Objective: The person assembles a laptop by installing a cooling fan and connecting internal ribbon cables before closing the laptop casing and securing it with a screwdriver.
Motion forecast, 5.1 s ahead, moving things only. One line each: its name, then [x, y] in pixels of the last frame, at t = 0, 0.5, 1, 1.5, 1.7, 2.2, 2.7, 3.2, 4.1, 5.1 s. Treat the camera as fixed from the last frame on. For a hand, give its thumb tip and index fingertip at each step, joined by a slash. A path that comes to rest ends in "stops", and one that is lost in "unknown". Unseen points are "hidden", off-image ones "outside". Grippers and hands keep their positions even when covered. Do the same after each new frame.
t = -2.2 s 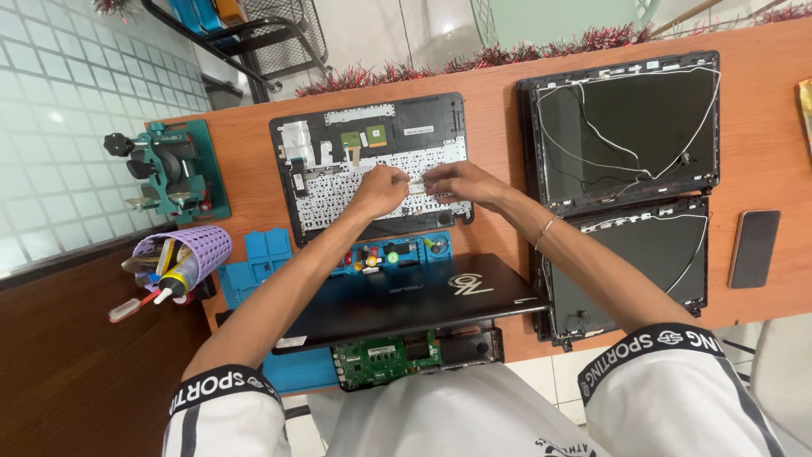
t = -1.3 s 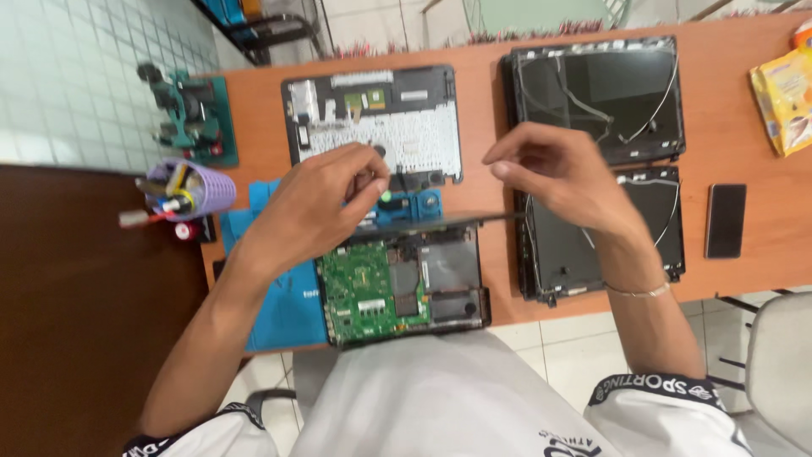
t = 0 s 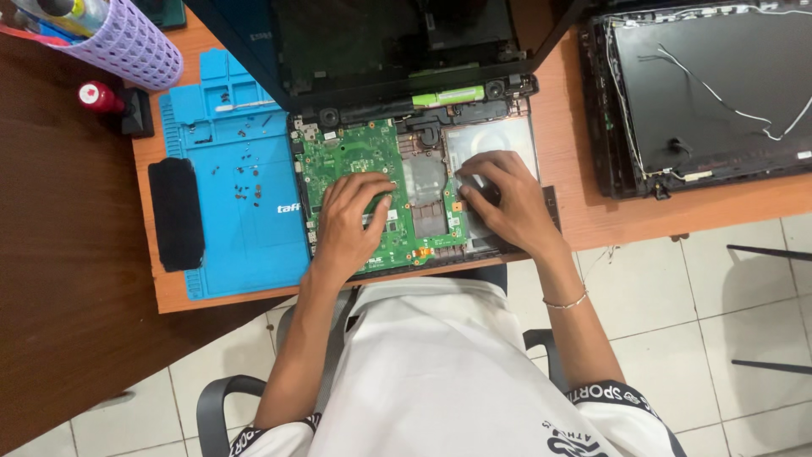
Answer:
left hand: [386, 200]/[390, 190] [384, 199]/[388, 190] [387, 196]/[387, 178] [383, 203]/[378, 178] [389, 211]/[381, 187] [390, 209]/[384, 186] [387, 206]/[383, 185] [406, 180]/[398, 157] [414, 163]/[410, 156] [421, 167]/[418, 166]
right hand: [464, 192]/[463, 178] [463, 188]/[462, 173] [460, 183]/[460, 167] [460, 176]/[457, 159] [458, 182]/[459, 164] [462, 175]/[463, 159] [460, 181]/[460, 166] [462, 182]/[460, 160] [455, 174]/[449, 147] [455, 170]/[450, 145]

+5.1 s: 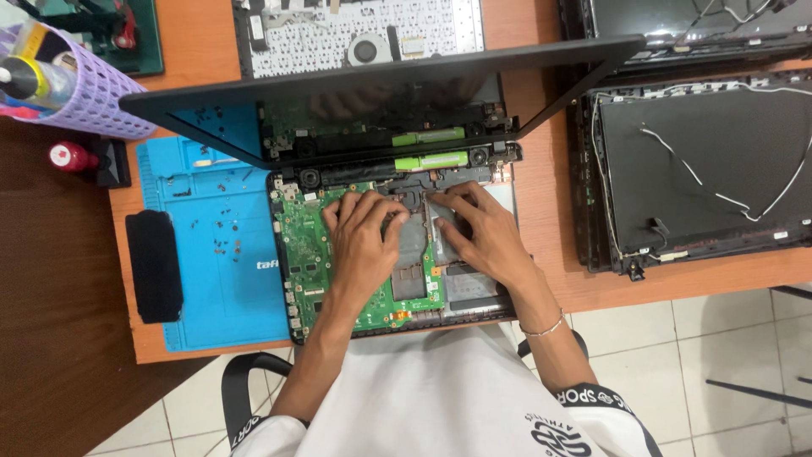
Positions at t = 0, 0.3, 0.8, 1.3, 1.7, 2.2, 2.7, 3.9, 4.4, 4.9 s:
thin black laptop wire: hidden hidden hidden hidden [437, 204] [455, 188] [469, 185] [487, 212] [481, 208] [480, 206]
left hand: [405, 217]/[401, 216] [405, 216]/[402, 216] [404, 211]/[403, 212] [414, 216]/[407, 214] [414, 206]/[409, 204] [422, 200]/[417, 199] [441, 197]/[436, 188] [463, 210]/[457, 201] [490, 169]/[482, 157] [491, 167]/[482, 154]
right hand: [438, 223]/[433, 196] [440, 223]/[432, 196] [440, 223]/[431, 199] [442, 221]/[436, 197] [451, 214]/[447, 194] [476, 193]/[476, 180] [494, 188]/[497, 179] [505, 174]/[518, 161] [514, 157]/[520, 144] [514, 155]/[521, 142]

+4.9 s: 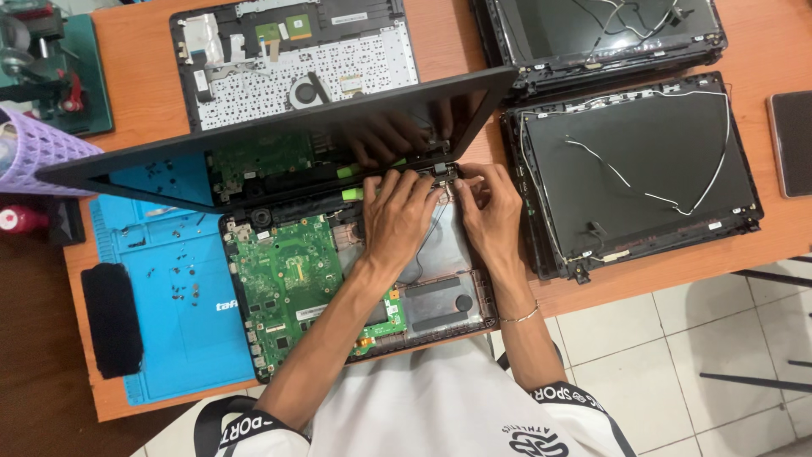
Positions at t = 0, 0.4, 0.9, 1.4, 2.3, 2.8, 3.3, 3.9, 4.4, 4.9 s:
black ASUS laptop: [345, 221] [345, 221] [345, 221] [345, 221] [345, 221] [345, 221] [345, 221] [345, 221] [345, 221] [346, 240]
left hand: [439, 194]/[430, 182] [394, 212]/[388, 212] [265, 258]/[259, 252] [253, 262]/[246, 254] [245, 259]/[239, 252] [245, 260]/[243, 253] [235, 266]/[234, 265] [224, 281]/[226, 285] [226, 260]/[220, 257] [142, 178]/[53, 152]
right hand: [459, 181]/[464, 168] [450, 189]/[453, 178] [366, 229]/[366, 218] [347, 250]/[346, 221] [348, 248]/[351, 217] [348, 248]/[351, 218] [333, 250]/[333, 241] [294, 260]/[300, 251] [338, 230]/[341, 222] [507, 124]/[572, 71]

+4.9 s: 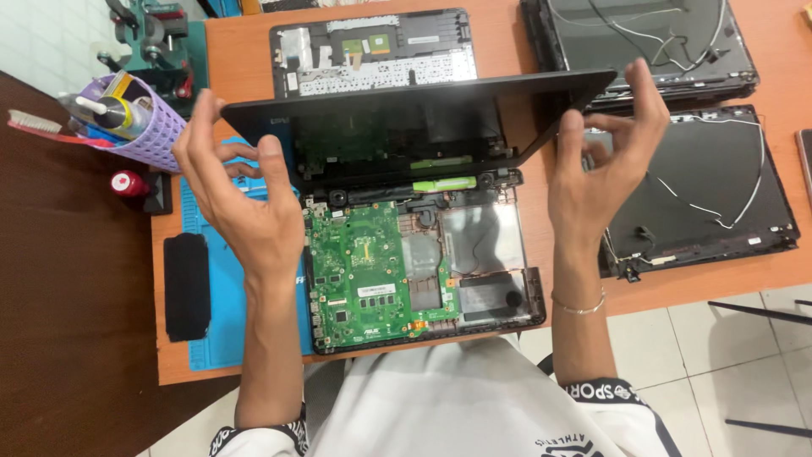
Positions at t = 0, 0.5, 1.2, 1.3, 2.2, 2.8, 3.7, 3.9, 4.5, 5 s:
black ASUS laptop: [416, 213] [425, 247] [424, 264] stops
lime green screwdriver: hidden [439, 109] [439, 109] [439, 109] [439, 109] [439, 109] [431, 135] [428, 137] [427, 136] [422, 133]
left hand: [268, 136]/[211, 104] [236, 173]/[232, 187] [292, 335]/[281, 326] [299, 338]/[284, 313] [319, 326]/[295, 306] [344, 262]/[339, 267] [440, 115]/[448, 88] [439, 118]/[439, 101] [424, 107]/[433, 93] [429, 108]/[425, 95]
right hand: [571, 116]/[632, 72] [639, 131]/[614, 145] [561, 287]/[567, 275] [549, 296]/[561, 270] [527, 301]/[544, 262] [498, 244]/[512, 211] [437, 169]/[435, 135] [433, 166]/[436, 141] [431, 163]/[427, 136] [430, 165]/[431, 142]

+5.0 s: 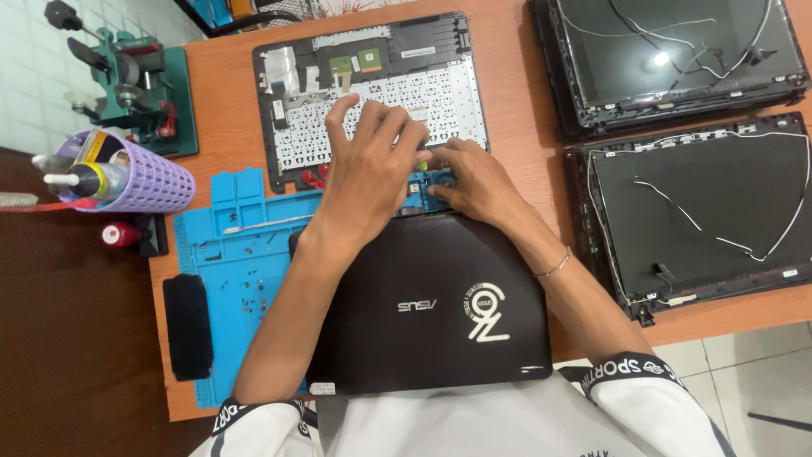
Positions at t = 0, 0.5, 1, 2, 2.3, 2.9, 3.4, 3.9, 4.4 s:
lime green screwdriver: [421, 164] [345, 199] [272, 284] [414, 339] [411, 350] [402, 369] [398, 385] [387, 359] [374, 250]
left hand: [426, 153]/[421, 140] [329, 205]/[325, 191] [230, 279]/[224, 268] [440, 399]/[441, 343] [437, 392]/[441, 361] [443, 395]/[434, 374] [444, 408]/[432, 394] [451, 389]/[427, 377] [458, 291]/[418, 273]
right hand: [431, 195]/[432, 170] [382, 229]/[380, 206] [355, 282]/[350, 254] [484, 346]/[514, 293] [505, 396]/[544, 290] [525, 399]/[567, 292] [524, 373]/[589, 282] [529, 362]/[579, 274] [532, 376]/[557, 284]

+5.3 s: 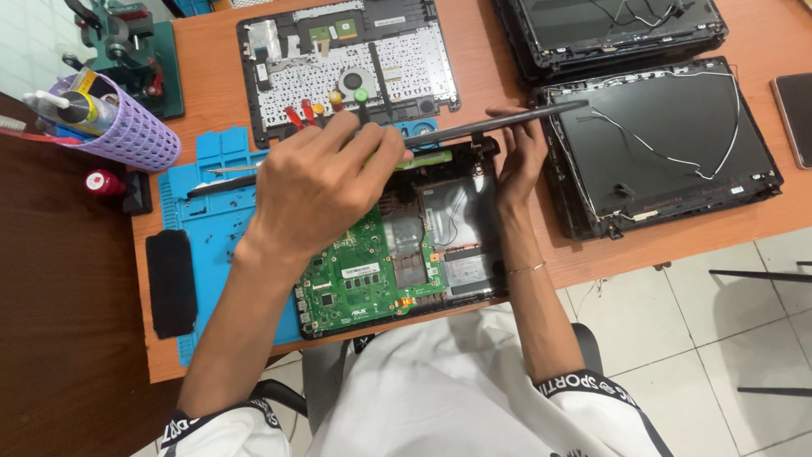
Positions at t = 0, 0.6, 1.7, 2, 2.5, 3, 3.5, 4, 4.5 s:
black ASUS laptop: [396, 228] [382, 225] [386, 194] [384, 185] [386, 183] [384, 183] [383, 184] [386, 193] [408, 200]
lime green screwdriver: [247, 181] [179, 199] [248, 189] [248, 183] [244, 187] [243, 187] [243, 187] [223, 198] [283, 142]
left hand: [405, 149]/[378, 148] [223, 155]/[197, 145] [249, 154]/[257, 177] [247, 146]/[255, 174] [241, 151]/[254, 181] [243, 151]/[253, 182] [242, 149]/[254, 180] [236, 154]/[224, 158] [422, 74]/[404, 4]
right hand: [521, 127]/[502, 113] [519, 130]/[501, 130] [508, 105]/[497, 122] [501, 98]/[483, 101] [510, 112]/[495, 111] [484, 140]/[480, 117] [478, 159]/[480, 147] stops

